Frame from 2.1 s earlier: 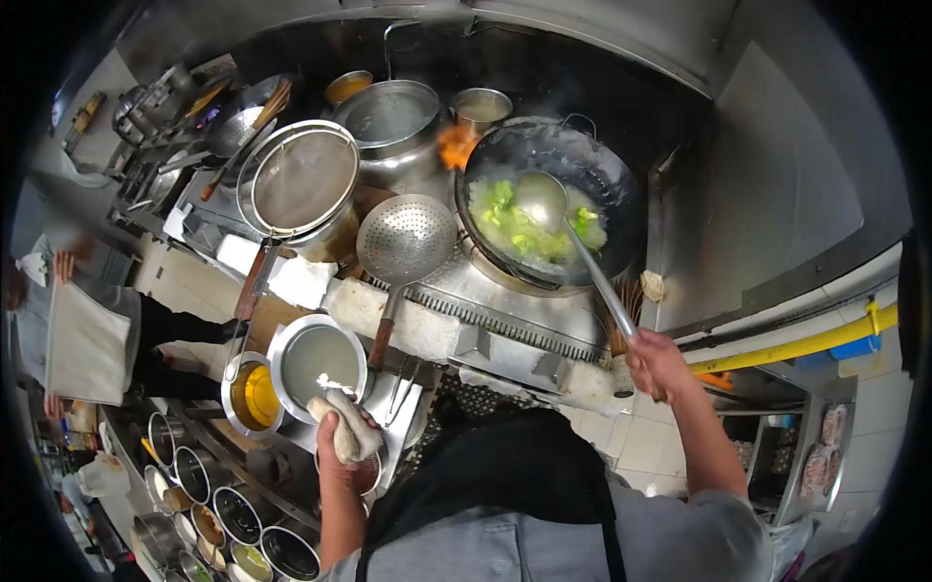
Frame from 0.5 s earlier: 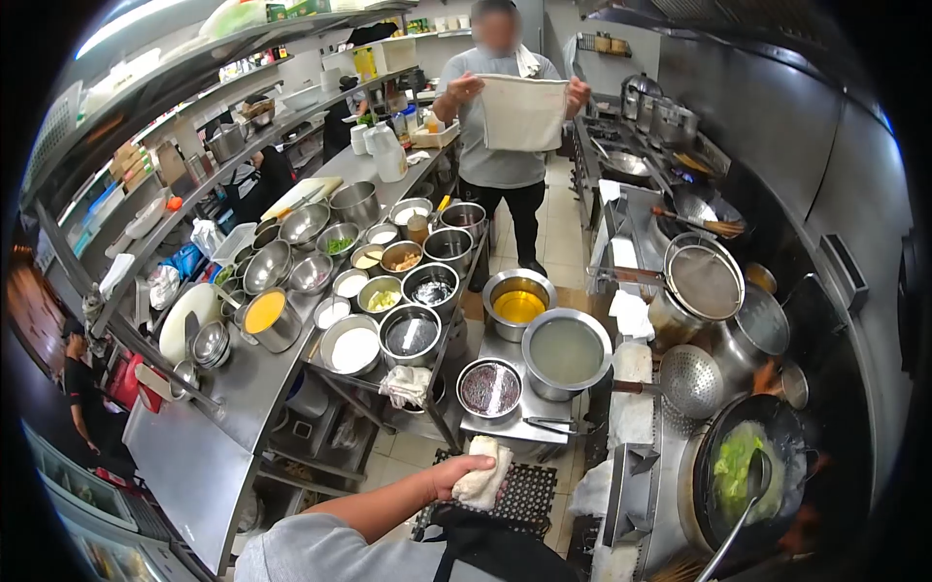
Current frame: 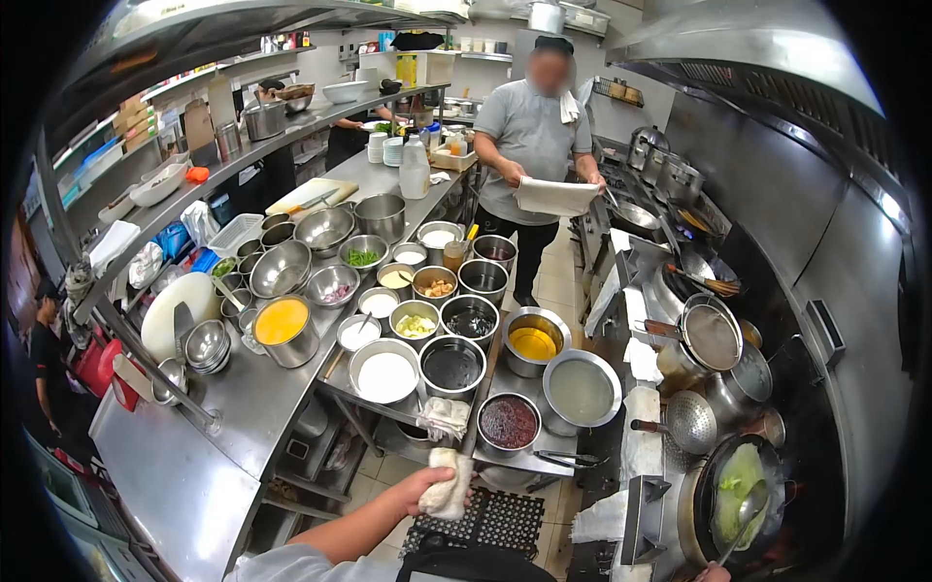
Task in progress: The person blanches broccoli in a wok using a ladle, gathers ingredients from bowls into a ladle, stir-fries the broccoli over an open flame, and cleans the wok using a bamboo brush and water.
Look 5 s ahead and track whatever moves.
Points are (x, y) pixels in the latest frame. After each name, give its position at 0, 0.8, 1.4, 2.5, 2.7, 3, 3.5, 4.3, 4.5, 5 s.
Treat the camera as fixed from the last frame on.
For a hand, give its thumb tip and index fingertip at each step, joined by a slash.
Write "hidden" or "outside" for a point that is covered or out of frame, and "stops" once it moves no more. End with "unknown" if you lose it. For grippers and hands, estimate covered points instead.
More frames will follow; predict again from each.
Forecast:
long-handled steel ladle: (743, 527) (737, 541) (727, 544) (725, 558) (749, 535) (732, 531) (773, 525) (748, 533) (734, 534) (774, 529)
folded white cloth: (446, 483) (469, 504) (537, 506) (492, 507) (510, 507) (521, 510) (439, 516) (515, 498) (519, 499) (475, 503)
broccoli florets: (735, 490) (736, 500) (743, 486) (736, 489) (737, 499) (757, 498) (745, 496) (752, 497) (757, 497) (750, 500)
left hand: (450, 470)/(471, 476) (469, 491)/(492, 492) (536, 494)/(559, 500) (493, 496)/(513, 494) (512, 493)/(527, 491) (523, 495)/(538, 493) (435, 498)/(457, 491) (518, 483)/(533, 481) (519, 483)/(536, 482) (473, 488)/(492, 482)
right hand: (714, 559)/(713, 560) (725, 555)/(724, 562) outside (707, 580)/(706, 579) outside outside (748, 541)/(743, 546) outside outside (740, 555)/(737, 560)

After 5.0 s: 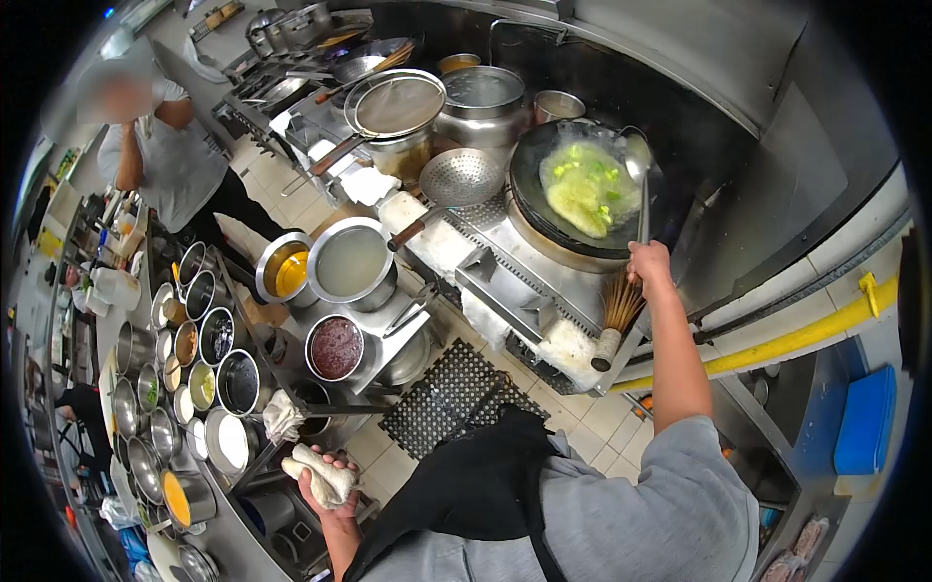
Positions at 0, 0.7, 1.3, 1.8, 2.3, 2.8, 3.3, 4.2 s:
long-handled steel ladle: (644, 189) (599, 224) (631, 182) (596, 230) (583, 244) (621, 182) (592, 230) (631, 188)
folded white cloth: (322, 476) (336, 445) (329, 495) (330, 465) (343, 430) (336, 485) (336, 465) (331, 474)
broccoli florets: (587, 183) (551, 199) (579, 191) (557, 198) (571, 204) (574, 197) (548, 202) (575, 199)
left hand: (303, 470)/(314, 446) (322, 443)/(339, 419) (318, 494)/(326, 469) (320, 462)/(333, 437) (332, 422)/(351, 400) (322, 484)/(332, 460) (324, 462)/(337, 441) (322, 473)/(331, 450)
right hand: (633, 242)/(637, 248) (641, 329)/(642, 319) (624, 234)/(624, 241) (607, 267)/(599, 275) (635, 338)/(642, 322) (616, 230)/(620, 237) (618, 281)/(617, 287) (625, 247)/(624, 261)

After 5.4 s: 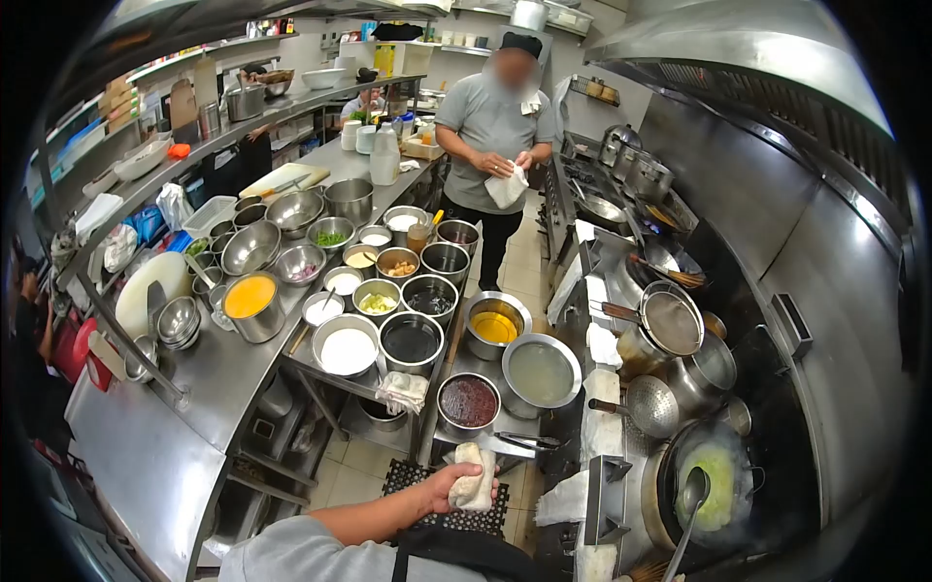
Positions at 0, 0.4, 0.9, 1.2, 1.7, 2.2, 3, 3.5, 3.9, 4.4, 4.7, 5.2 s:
long-handled steel ladle: (692, 517) (726, 492) (718, 517) (696, 514) (688, 524) (721, 483) (695, 509) (705, 516) (709, 512) (732, 539) (749, 524) (765, 447)
folded white cloth: (472, 476) (420, 486) (410, 481) (431, 465) (464, 466) (408, 476) (431, 473) (455, 474) (541, 491) (639, 487) (671, 483) (661, 495)
broccoli florets: (714, 486) (703, 483) (703, 483) (695, 474) (708, 481) (706, 480) (700, 475) (701, 474) (699, 485) (706, 480) (706, 480) (696, 476)
left hand: (476, 470)/(494, 470) (421, 477)/(439, 473) (409, 469)/(428, 466) (433, 455)/(453, 456) (467, 458)/(485, 460) (407, 467)/(427, 463) (439, 464)/(459, 469) (457, 469)/(471, 475) (530, 462)/(545, 475) (648, 471)/(650, 484) (682, 478)/(681, 488) (670, 484)/(672, 490)
right hand: (658, 576)/(661, 577) (691, 533)/(692, 537) (698, 531)/(693, 540) (663, 555)/(659, 561) outside (689, 520)/(683, 524) (665, 552)/(661, 562) outside (671, 568)/(676, 566) outside outside (764, 491)/(766, 491)

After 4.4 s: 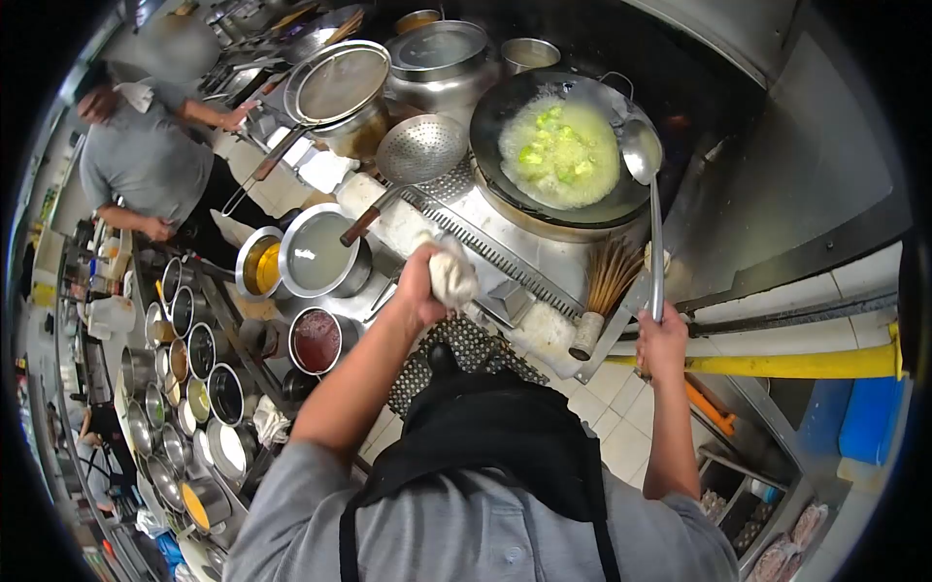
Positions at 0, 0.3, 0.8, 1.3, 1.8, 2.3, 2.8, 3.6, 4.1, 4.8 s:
long-handled steel ladle: (652, 196) (655, 160) (557, 62) (458, 53) (409, 2) outside outside (459, 20) (639, 127) (579, 39)
folded white cloth: (450, 274) (503, 203) (492, 243) (424, 262) (379, 225) (404, 234) (466, 213) (506, 205) (524, 216) (476, 256)
black wok: (564, 150) (562, 141) (544, 151) (494, 158) (474, 114) (474, 81) (540, 122) (557, 136) (565, 142) (527, 153)
broccoli florets: (555, 147) (555, 147) (537, 151) (463, 155) (418, 146) (410, 148) stops
left hand: (438, 250)/(459, 255) (510, 183)/(520, 195) (488, 221)/(499, 224) (421, 231)/(426, 232) (373, 201)/(367, 200) (407, 208)/(417, 211) (467, 200)/(477, 208) (514, 189)/(526, 199) (527, 197)/(539, 204) (474, 230)/(485, 233)
right hand: (641, 321)/(643, 314) (624, 327)/(635, 311) (623, 116)/(627, 112) (547, 43)/(558, 45) outside outside (458, 10)/(467, 8) (515, 31)/(488, 42) (688, 186)/(685, 195) (641, 101)/(652, 86)

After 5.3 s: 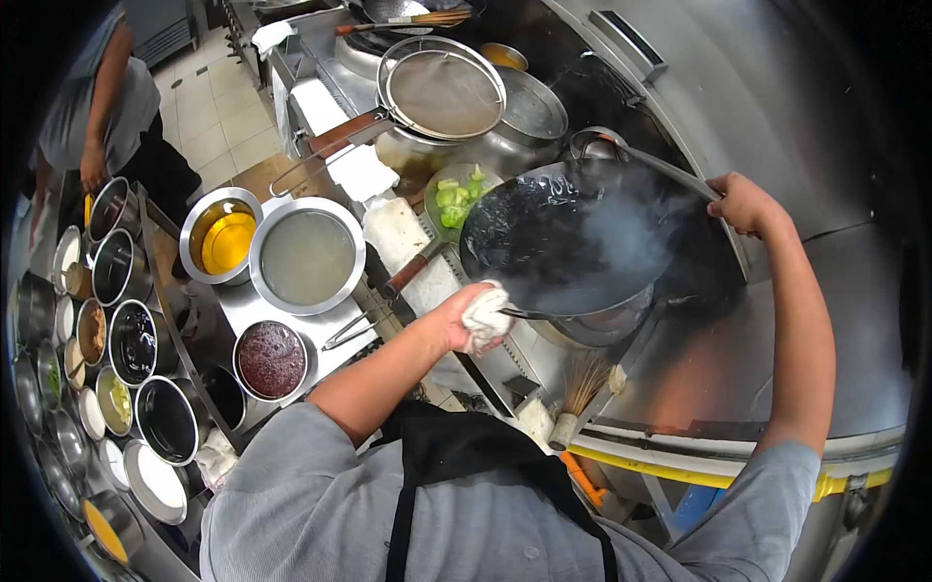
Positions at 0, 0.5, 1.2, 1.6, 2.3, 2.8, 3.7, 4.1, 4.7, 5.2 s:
long-handled steel ladle: (645, 159) (683, 155) (548, 123) (563, 162) (515, 232) (561, 254) (170, 352) (192, 296) (188, 294) (237, 317)
folded white cloth: (485, 316) (513, 327) (558, 322) (413, 259) (410, 277) (370, 410) (233, 551) (227, 556) (219, 555) (250, 530)
black wok: (568, 240) (610, 253) (595, 270) stops
broccoli florets: (457, 199) (457, 199) (457, 199) (457, 199) (466, 225) stops
left hand: (498, 288)/(512, 307) (524, 311)/(537, 325) (569, 308)/(572, 319) (435, 237)/(431, 249) (417, 251)/(433, 267) (371, 393)/(376, 390) (238, 547)/(237, 539) (229, 552)/(230, 545) (222, 549)/(222, 542) (259, 531)/(258, 522)
right hand: (716, 212)/(710, 187) (756, 222)/(753, 198) (569, 149)/(563, 155) (606, 225)/(588, 224) (577, 323)/(572, 289) (558, 351)/(558, 333) (292, 461)/(272, 435) (243, 358)/(247, 359) (228, 352)/(234, 344) (344, 379)/(321, 382)

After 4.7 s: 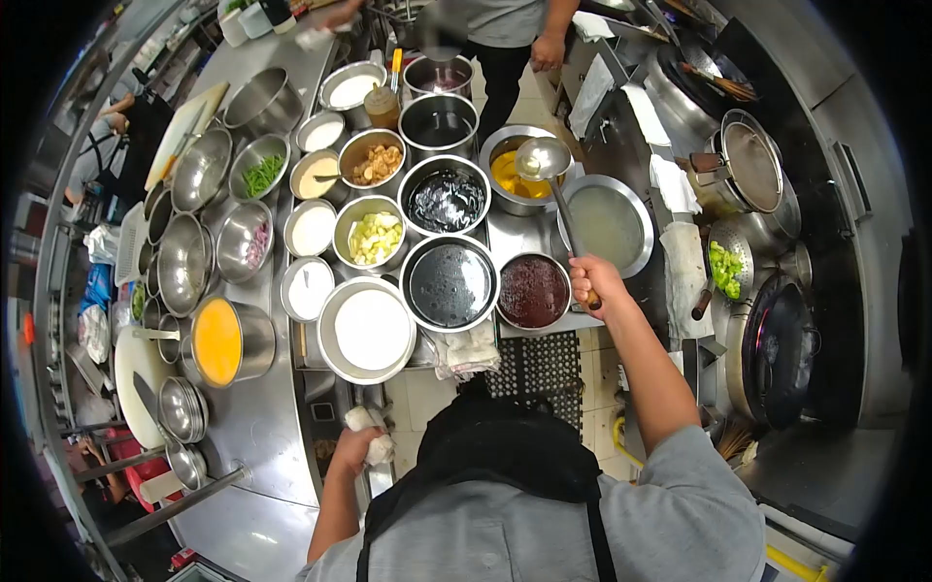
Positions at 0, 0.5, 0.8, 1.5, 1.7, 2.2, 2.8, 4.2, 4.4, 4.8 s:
long-handled steel ladle: (558, 194) (664, 243) (818, 392) (809, 402) (812, 344) (217, 96) (206, 117) (390, 519) (661, 545) (805, 475)
folded white cloth: (370, 435) (448, 428) (528, 440) (526, 454) (459, 458) (289, 443) (282, 440) (188, 480) (288, 493) (440, 504)
left hand: (382, 431)/(382, 425) (463, 432)/(459, 423) (536, 447)/(532, 439) (537, 460)/(531, 449) (457, 462)/(444, 454) (284, 437)/(277, 428) (282, 436)/(276, 429) (189, 482)/(166, 456) (290, 488)/(279, 454) (451, 510)/(427, 465)
right hand: (574, 261)/(576, 258) (694, 330)/(685, 323) (790, 470)/(789, 458) (775, 445)/(774, 440) (771, 452)/(768, 426) (312, 98)/(315, 109) (223, 106)/(221, 104) (611, 565)/(563, 557) outside/(690, 581) (776, 554)/(775, 537)

